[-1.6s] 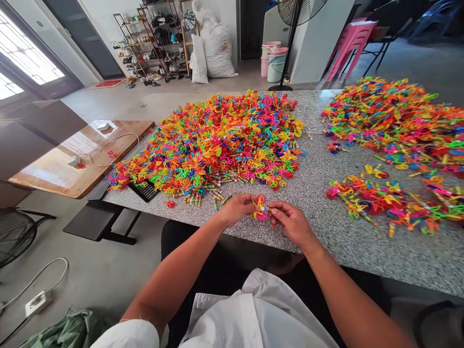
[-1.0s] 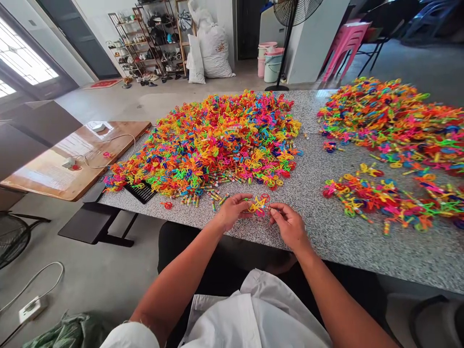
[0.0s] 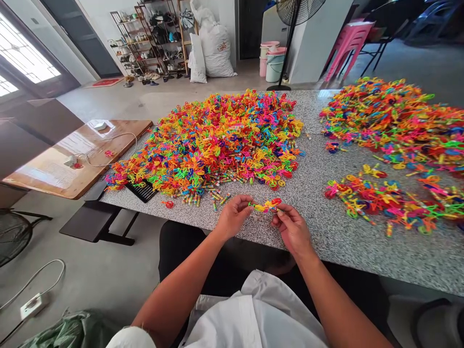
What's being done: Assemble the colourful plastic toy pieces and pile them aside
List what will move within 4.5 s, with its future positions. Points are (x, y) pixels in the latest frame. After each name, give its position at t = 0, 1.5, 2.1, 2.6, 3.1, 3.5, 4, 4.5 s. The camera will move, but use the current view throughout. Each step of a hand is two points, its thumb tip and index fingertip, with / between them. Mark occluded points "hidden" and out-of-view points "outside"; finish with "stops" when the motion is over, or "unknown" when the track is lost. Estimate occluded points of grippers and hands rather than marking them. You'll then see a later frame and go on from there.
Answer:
yellow, pink and red plastic toy: (266, 206) (263, 207) (258, 210) (259, 208) (256, 207) (257, 206) (255, 207) (256, 210)
left hand: (256, 208)/(252, 202) (260, 209)/(259, 206) (257, 205)/(253, 205) (260, 209)/(255, 209) (256, 209)/(251, 209) stops
right hand: (279, 212)/(279, 208) (269, 203)/(264, 206) (262, 210)/(262, 210) (264, 209)/(262, 211) (262, 210)/(260, 210) (262, 210)/(259, 210) (257, 210)/(256, 213) (259, 214)/(258, 219)

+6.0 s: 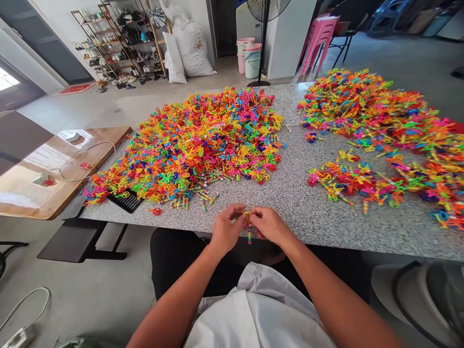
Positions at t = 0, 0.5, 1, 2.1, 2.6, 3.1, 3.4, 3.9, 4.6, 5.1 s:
yellow, pink and red plastic toy: (248, 221) (281, 203) hidden hidden hidden hidden hidden hidden hidden hidden
purple, pink and green plastic ring piece: hidden hidden hidden (233, 194) (235, 193) (203, 194) (202, 200) (230, 197) (231, 198) (235, 201)
small striped toy stick: hidden hidden hidden hidden hidden (216, 201) (223, 197) (237, 204) (238, 205) (244, 208)
left hand: (248, 218)/(247, 210) (210, 199)/(208, 197) (154, 180)/(149, 177) (220, 205)/(224, 199) (239, 196)/(235, 192) (204, 191)/(200, 194) (201, 199)/(199, 201) (226, 199)/(226, 202) (229, 201)/(230, 203) (234, 204)/(235, 207)
right hand: (249, 218)/(250, 224) (284, 200)/(283, 199) (283, 183)/(283, 180) (241, 201)/(237, 196) (244, 203)/(240, 203) (224, 205)/(218, 201) (225, 201)/(225, 202) (240, 203)/(243, 201) (239, 205)/(240, 203) (243, 210)/(242, 208)

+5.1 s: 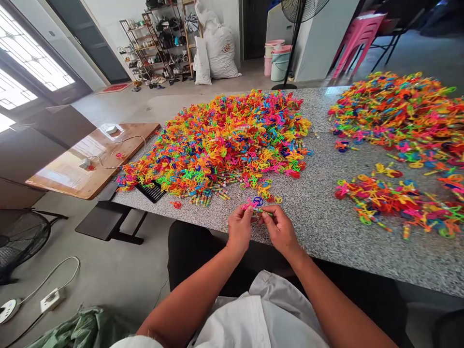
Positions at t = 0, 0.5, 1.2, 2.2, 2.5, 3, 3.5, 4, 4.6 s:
blue, green and yellow plastic ring piece: hidden hidden (213, 199) (235, 205) (236, 205) (238, 207) (242, 209) (294, 199) (302, 193)
small striped toy stick: hidden hidden hidden (247, 208) (247, 211) (252, 210) (253, 214) (309, 208) (305, 211)
left hand: (255, 206)/(255, 210) (268, 192)/(259, 186) (212, 204)/(209, 195) (233, 202)/(233, 204) (233, 201)/(233, 203) (236, 204)/(237, 206) (242, 204)/(240, 209) (260, 198)/(260, 197) (278, 197)/(280, 196)
right hand: (264, 214)/(262, 212) (336, 193)/(333, 194) (233, 196)/(234, 196) (244, 210)/(242, 206) (245, 211)/(242, 207) (249, 212)/(245, 207) (252, 216)/(247, 210) (305, 210)/(305, 206) (304, 215)/(303, 211)

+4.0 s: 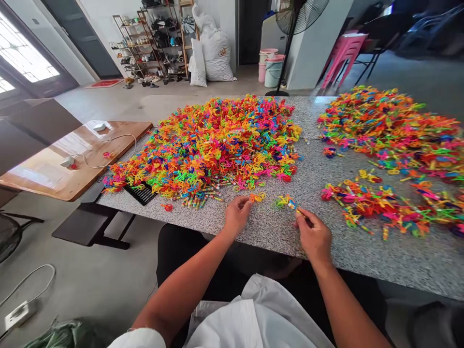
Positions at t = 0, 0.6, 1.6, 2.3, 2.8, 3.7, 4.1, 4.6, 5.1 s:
blue, green and yellow plastic ring piece: (283, 202) (291, 196) (282, 214) (282, 215) (312, 207) hidden hidden hidden hidden
small striped toy stick: (298, 211) (294, 214) (292, 218) (290, 221) (322, 213) hidden hidden hidden hidden
orange and yellow plastic ring piece: (256, 198) (256, 198) (256, 198) (256, 198) (248, 198) (209, 205) (224, 204) (230, 207) (232, 209)
left hand: (251, 201)/(251, 200) (269, 200)/(271, 199) (284, 210)/(279, 215) (280, 211)/(277, 216) (276, 199)/(275, 206) (209, 208)/(205, 210) (223, 205)/(221, 207) (230, 206)/(227, 209) (232, 207)/(230, 211)
right hand: (294, 213)/(294, 209) (293, 217)/(292, 214) (291, 218)/(287, 214) (288, 220)/(283, 217) (322, 211)/(320, 210) (217, 200)/(217, 199) (233, 211)/(234, 209) (238, 212)/(237, 209) (239, 214)/(235, 209)

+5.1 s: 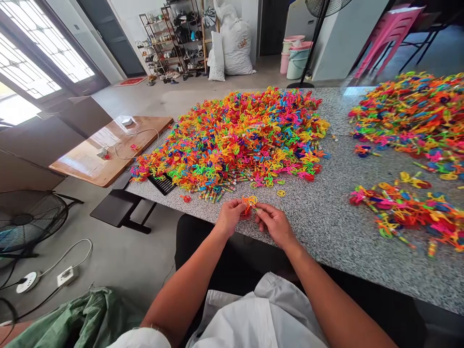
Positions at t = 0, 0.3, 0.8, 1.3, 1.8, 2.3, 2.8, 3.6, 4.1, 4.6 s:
orange and yellow plastic ring piece: (249, 205) (252, 205) (275, 201) (370, 199) hidden hidden hidden hidden hidden hidden
green and red plastic ring piece: hidden hidden hidden hidden (293, 188) (267, 205) (269, 205) (273, 204) (279, 211) (280, 213)
left hand: (251, 203)/(248, 206) (253, 203)/(251, 208) (277, 202)/(275, 207) (311, 188)/(310, 185) (289, 193)/(296, 195) (239, 197)/(241, 197) (240, 203)/(242, 202) (269, 208)/(268, 208) (282, 209)/(278, 213) (279, 213)/(280, 215)
right hand: (257, 210)/(253, 206) (259, 213)/(254, 208) (284, 208)/(278, 203) (380, 207)/(373, 202) (315, 200)/(312, 193) (255, 181)/(253, 183) (252, 189)/(250, 189) (295, 214)/(293, 213) (294, 215)/(291, 213) (293, 218)/(288, 214)

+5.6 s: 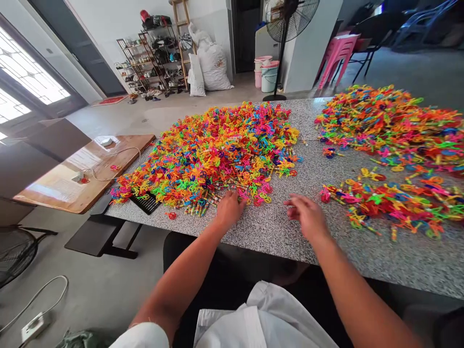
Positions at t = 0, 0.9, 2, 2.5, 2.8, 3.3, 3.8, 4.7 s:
pink and lime plastic ring piece: hidden (227, 209) (245, 217) (246, 219) (247, 219) (267, 218) hidden hidden
pink and green plastic ring piece: hidden hidden hidden hidden hidden hidden (258, 199) (229, 210)
left hand: (243, 200)/(240, 198) (228, 216)/(228, 214) (246, 217)/(245, 205) (248, 219)/(247, 208) (249, 219)/(248, 207) (259, 217)/(260, 203) (256, 204)/(258, 204) (230, 211)/(227, 201)
right hand: (294, 198)/(292, 196) (238, 195)/(239, 196) (255, 218)/(253, 217) (257, 220)/(255, 220) (258, 222)/(256, 222) (279, 220)/(279, 221) (281, 195)/(280, 195) (248, 194)/(250, 195)

